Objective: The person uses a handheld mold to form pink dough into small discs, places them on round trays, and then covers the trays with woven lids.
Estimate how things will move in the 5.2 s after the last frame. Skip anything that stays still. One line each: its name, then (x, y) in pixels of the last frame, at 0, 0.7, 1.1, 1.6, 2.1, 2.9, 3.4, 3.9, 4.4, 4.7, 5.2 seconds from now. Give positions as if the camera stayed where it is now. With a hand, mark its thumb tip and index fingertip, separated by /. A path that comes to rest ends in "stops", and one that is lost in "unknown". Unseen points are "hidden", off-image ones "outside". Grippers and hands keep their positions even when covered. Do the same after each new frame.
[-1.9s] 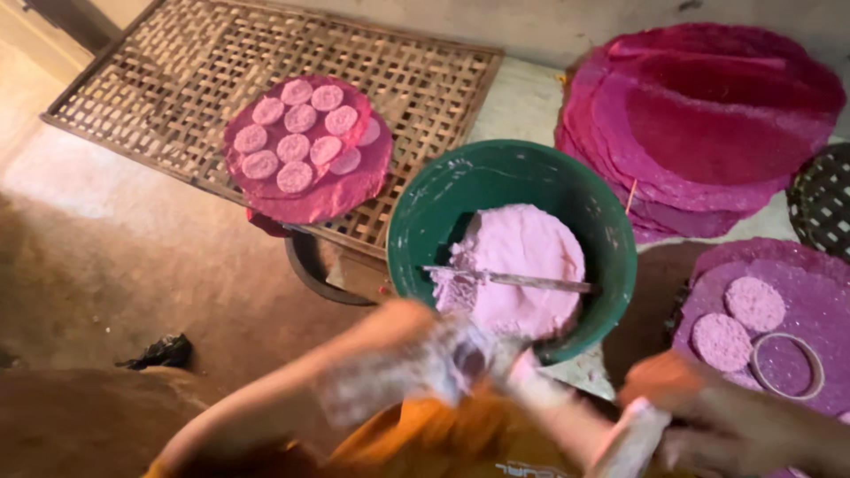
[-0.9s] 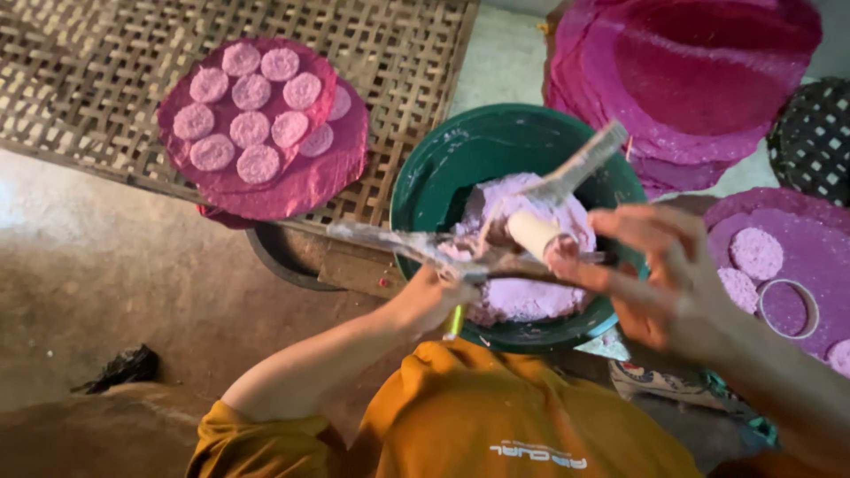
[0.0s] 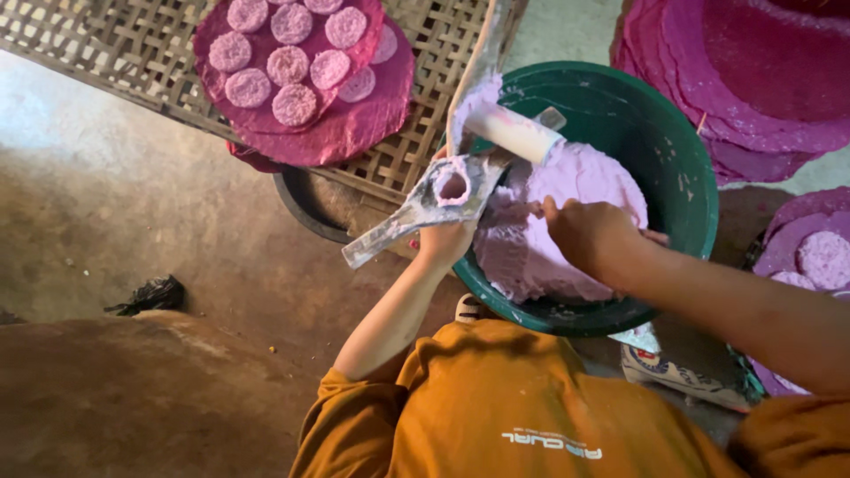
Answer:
handheld dough press with brass nozzle: (452, 183) (506, 172) (550, 209) (549, 215) (547, 205) (519, 187) (536, 202) (508, 142) (511, 123) (514, 127) (695, 336)
wooden-handled spatula: (564, 215) (684, 269) (698, 228) (698, 242) (688, 233) (697, 232) (636, 231) (573, 235) (569, 233) (574, 257) (495, 221)
left hand: (487, 182)/(462, 141) (525, 181)/(513, 123) (565, 247)/(558, 164) (564, 249)/(565, 167) (566, 204)/(583, 178) (545, 184)/(532, 122) (557, 211)/(562, 146) (518, 141)/(516, 87) (521, 135)/(508, 85) (535, 173)/(539, 150) (679, 377)/(706, 337)
right hand: (562, 224)/(555, 203) (707, 289)/(689, 266) (678, 239)/(654, 218) (673, 264)/(644, 234) (722, 257)/(692, 228) (785, 289)/(742, 251) (615, 240)/(608, 214) (583, 263)/(583, 229) (583, 267)/(579, 237) (584, 268)/(573, 222) (849, 441)/outside

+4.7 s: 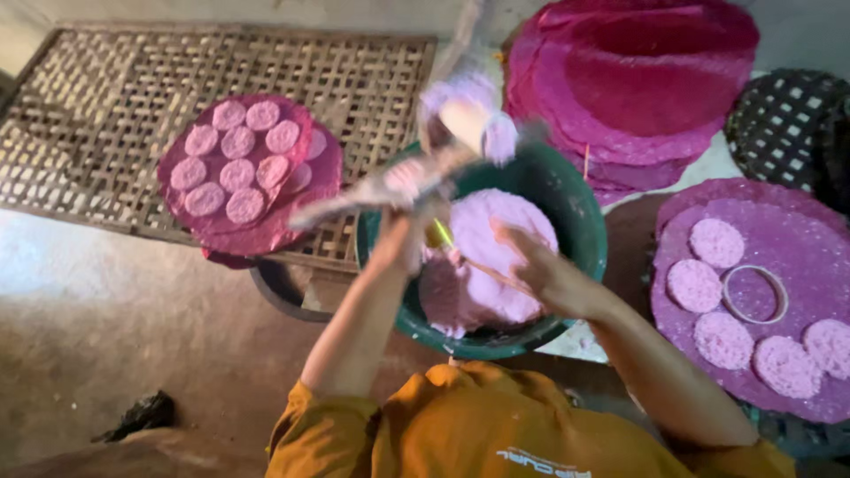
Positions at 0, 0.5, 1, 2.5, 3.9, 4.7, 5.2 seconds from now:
handheld dough press with brass nozzle: (414, 175) (586, 320) (741, 328) (732, 234) outside outside (845, 253)
wooden-handled spatula: (498, 275) (431, 256) stops
white ring mold: (754, 293) (754, 293) (754, 293) (754, 293) (719, 281) (790, 268) (759, 271)
left hand: (442, 210)/(442, 190) (593, 361)/(609, 319) (710, 377)/(737, 348) (637, 141)/(649, 155) (671, 313)/(713, 235) (772, 278)/(792, 218) (758, 140)/(764, 168)
right hand: (507, 283)/(490, 244) (714, 379)/(753, 332) (847, 438)/(789, 341) (797, 268)/(786, 298) outside outside outside

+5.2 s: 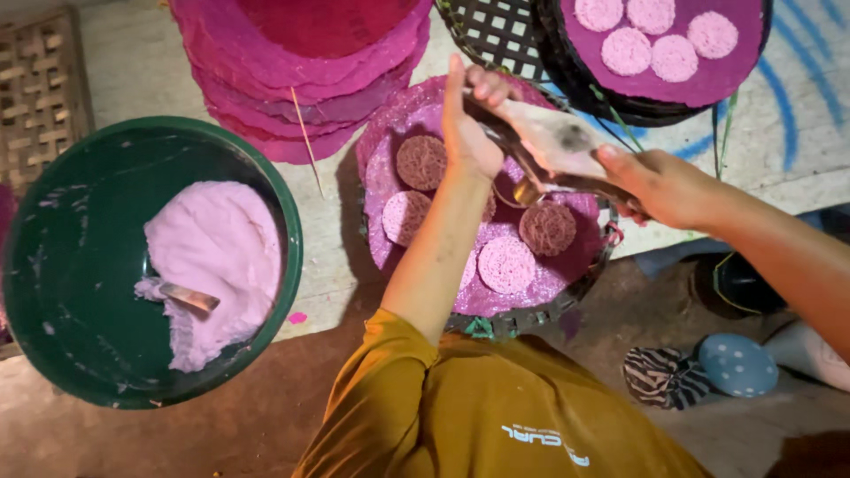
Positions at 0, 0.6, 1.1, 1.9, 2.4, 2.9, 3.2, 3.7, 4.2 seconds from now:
handheld dough press with brass nozzle: (555, 149) (543, 142) (545, 150) (392, 453) (49, 445) (1, 353) (31, 331) (15, 328) (146, 292)
wooden-handled spatula: (186, 296) (186, 296) (186, 296) (186, 296) (186, 296) (165, 282) (208, 261) (266, 294) (191, 249)
left hand: (451, 60)/(470, 87) (452, 73)/(461, 94) (456, 74)/(461, 97) (375, 433)/(392, 398) (97, 469)/(125, 418) (22, 330)/(8, 331) (54, 312)/(41, 312) (51, 316)/outside (190, 287)/(117, 240)
right hand: (606, 152)/(619, 206) (581, 152)/(599, 166) (597, 158)/(617, 188) outside/(431, 411) (192, 255)/(152, 246) (187, 285)/(186, 279) (217, 271)/(197, 262) (284, 291)/(279, 283) (207, 268)/(194, 261)

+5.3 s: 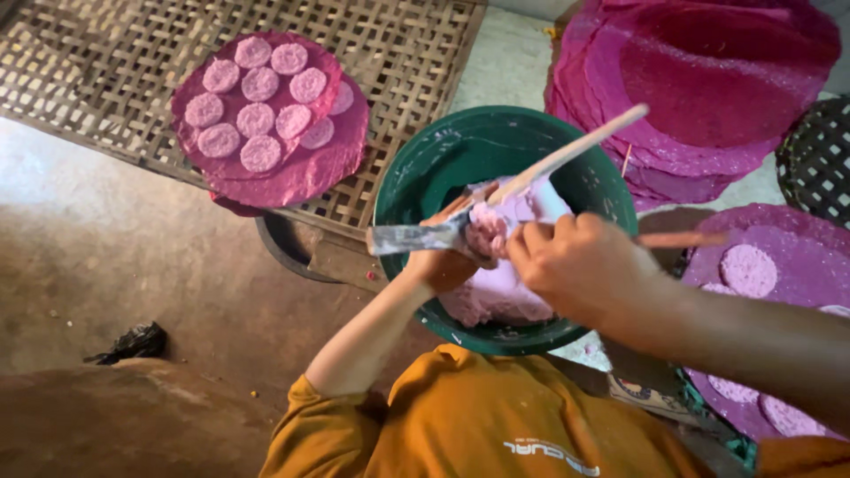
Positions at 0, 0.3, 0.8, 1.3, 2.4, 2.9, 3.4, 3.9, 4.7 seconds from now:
handheld dough press with brass nozzle: (471, 228) (408, 197) (429, 186) (386, 134) (811, 338) outside outside outside outside
wooden-handled spatula: (545, 239) (546, 197) (530, 214) (502, 256) (508, 228) stops
round woven tray with pink liner: (770, 319) (770, 319) (770, 319) (770, 319) (770, 319) (770, 319) (770, 319) (770, 319) (712, 319)
left hand: (486, 232)/(488, 186) (425, 195)/(411, 164) (453, 190)/(431, 152) (422, 164)/(420, 138) (784, 394)/(800, 362) (828, 161)/outside (803, 155)/(819, 176) (781, 256)/(771, 269) (597, 246)/(588, 237)
right hand: (537, 247)/(529, 231) (576, 234)/(543, 198) (534, 239)/(531, 220) (512, 265)/(492, 226) outside/(843, 316) outside outside outside outside

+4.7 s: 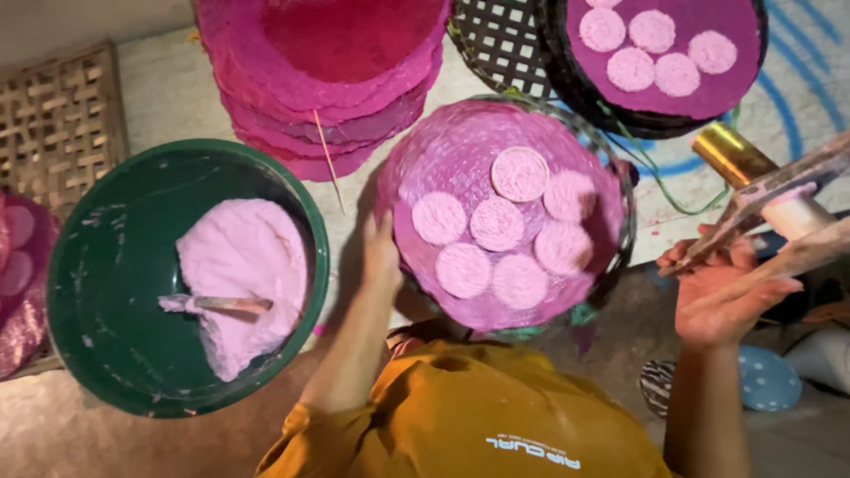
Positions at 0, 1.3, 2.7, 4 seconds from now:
handheld dough press with brass nozzle: (784, 212) (746, 222) (360, 211) (382, 181)
white ring mold: (519, 174) (472, 176) (368, 235) (368, 235)
round woven tray with pink liner: (505, 219) (478, 230) stops
left hand: (388, 216)/(384, 207) (476, 211)/(469, 137) (252, 180)/(276, 181) (287, 136)/(306, 147)
right hand: (799, 296)/(712, 241) (758, 300)/(701, 267) (420, 210)/(459, 237) (431, 188)/(449, 193)

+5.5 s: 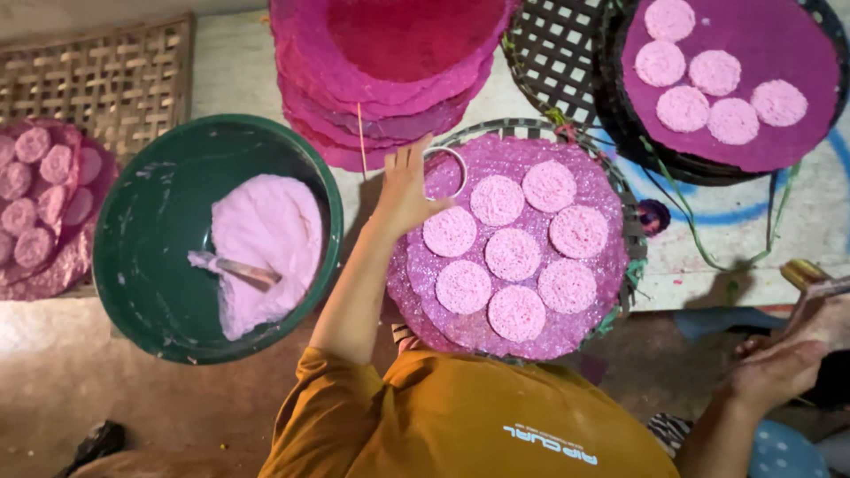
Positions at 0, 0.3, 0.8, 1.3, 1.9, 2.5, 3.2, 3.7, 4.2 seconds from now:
handheld dough press with brass nozzle: (821, 312) (826, 265) (838, 239) (818, 235) outside stops
white ring mold: (440, 173) (432, 172) (419, 162) (428, 179) (417, 257) (481, 348) (364, 380) (361, 363) (487, 294)
round woven tray with pink liner: (515, 242) (515, 242) (515, 242) (515, 242) (515, 242) (515, 242) (462, 280) (461, 271) (656, 180)
left hand: (448, 199)/(425, 135) (411, 163)/(408, 153) (396, 159)/(388, 152) (403, 172)/(397, 167) (413, 256)/(437, 259) (463, 363)/(482, 349) (370, 364)/(368, 355) (344, 343)/(353, 338) (485, 284)/(448, 239)
right hand: (824, 349)/(824, 302) (812, 297)/(786, 285) (778, 265)/(830, 278) (775, 265)/(808, 263) (704, 222)/(713, 208) (775, 173)/(783, 161) (570, 239)/(569, 230) (582, 259)/(568, 235) (833, 278)/(821, 264)

